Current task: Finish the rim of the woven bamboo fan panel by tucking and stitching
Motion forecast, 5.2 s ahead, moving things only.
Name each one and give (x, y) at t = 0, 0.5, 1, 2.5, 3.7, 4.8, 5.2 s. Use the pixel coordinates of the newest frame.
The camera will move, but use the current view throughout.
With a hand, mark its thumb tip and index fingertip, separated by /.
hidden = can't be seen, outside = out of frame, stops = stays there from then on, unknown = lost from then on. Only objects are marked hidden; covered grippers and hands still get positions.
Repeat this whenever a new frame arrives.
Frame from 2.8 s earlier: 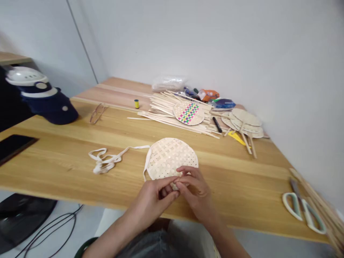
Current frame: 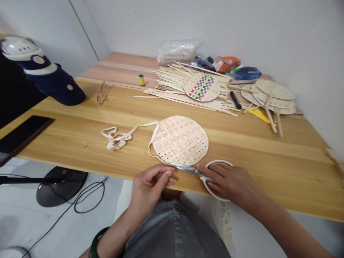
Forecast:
white-handled scissors: (204, 174) (202, 171) (201, 166) (286, 162) hidden (331, 185) (331, 185)
left hand: (173, 172)/(174, 171) (174, 176)/(176, 176) (173, 177)/(177, 176) (193, 168)/(191, 171) (151, 141)/(152, 144) (127, 151)/(132, 152) (153, 149)/(157, 154)
right hand: (208, 177)/(198, 168) (205, 175)/(196, 165) (205, 171)/(196, 162) (274, 164)/(274, 159) unknown

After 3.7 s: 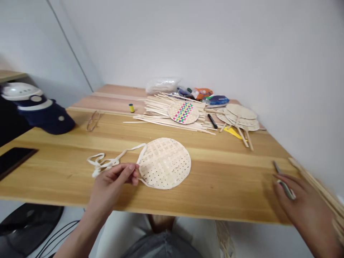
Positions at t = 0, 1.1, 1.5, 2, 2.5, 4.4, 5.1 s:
left hand: (137, 166)/(139, 168) (114, 178)/(118, 178) (139, 173)/(143, 177) (160, 167)/(166, 169) (161, 169)/(168, 170) (171, 170)/(174, 180) (163, 161)/(160, 176)

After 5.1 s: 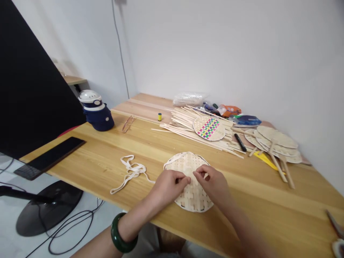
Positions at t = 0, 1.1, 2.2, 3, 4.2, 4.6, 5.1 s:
yellow thread spool: (160, 117) (158, 113) (182, 188) (207, 179) (197, 186) (192, 176) (185, 174)
left hand: (190, 178)/(185, 193) (162, 111)/(160, 111) (185, 181)/(193, 180) (219, 170)/(223, 169) (206, 177)/(212, 173) (202, 182)/(201, 167) (197, 176)/(194, 171)

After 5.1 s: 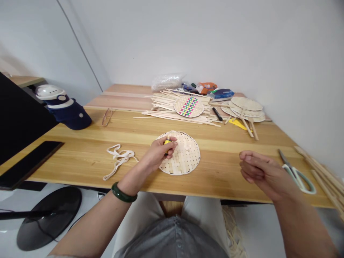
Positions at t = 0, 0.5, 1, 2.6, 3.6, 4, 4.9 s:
yellow thread spool: (167, 145) (162, 135) (138, 140) (107, 138) (153, 130) (167, 124) (151, 128)
left hand: (178, 145)/(176, 141) (169, 138)/(168, 137) (144, 135)/(143, 134) (120, 141)/(109, 145) (168, 123)/(157, 128) (179, 116)/(171, 119) (160, 123)/(160, 121)
right hand: (243, 157)/(240, 159) (264, 155)/(270, 159) (291, 147)/(304, 149) (255, 122)/(250, 116) (253, 134)/(247, 139) (294, 122)/(283, 129) (281, 130)/(278, 137)

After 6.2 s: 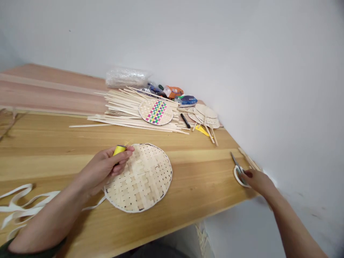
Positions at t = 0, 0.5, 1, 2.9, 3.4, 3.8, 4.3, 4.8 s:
white-handled scissors: (240, 172) hidden hidden hidden hidden (205, 181) (258, 179) (253, 178)
yellow thread spool: (119, 151) (101, 148) (96, 147) (73, 100) (82, 101) (84, 105) stops
left hand: (134, 153)/(135, 153) (120, 148)/(119, 145) (116, 145)/(117, 142) (81, 95)/(79, 95) (87, 96)/(82, 95) unknown

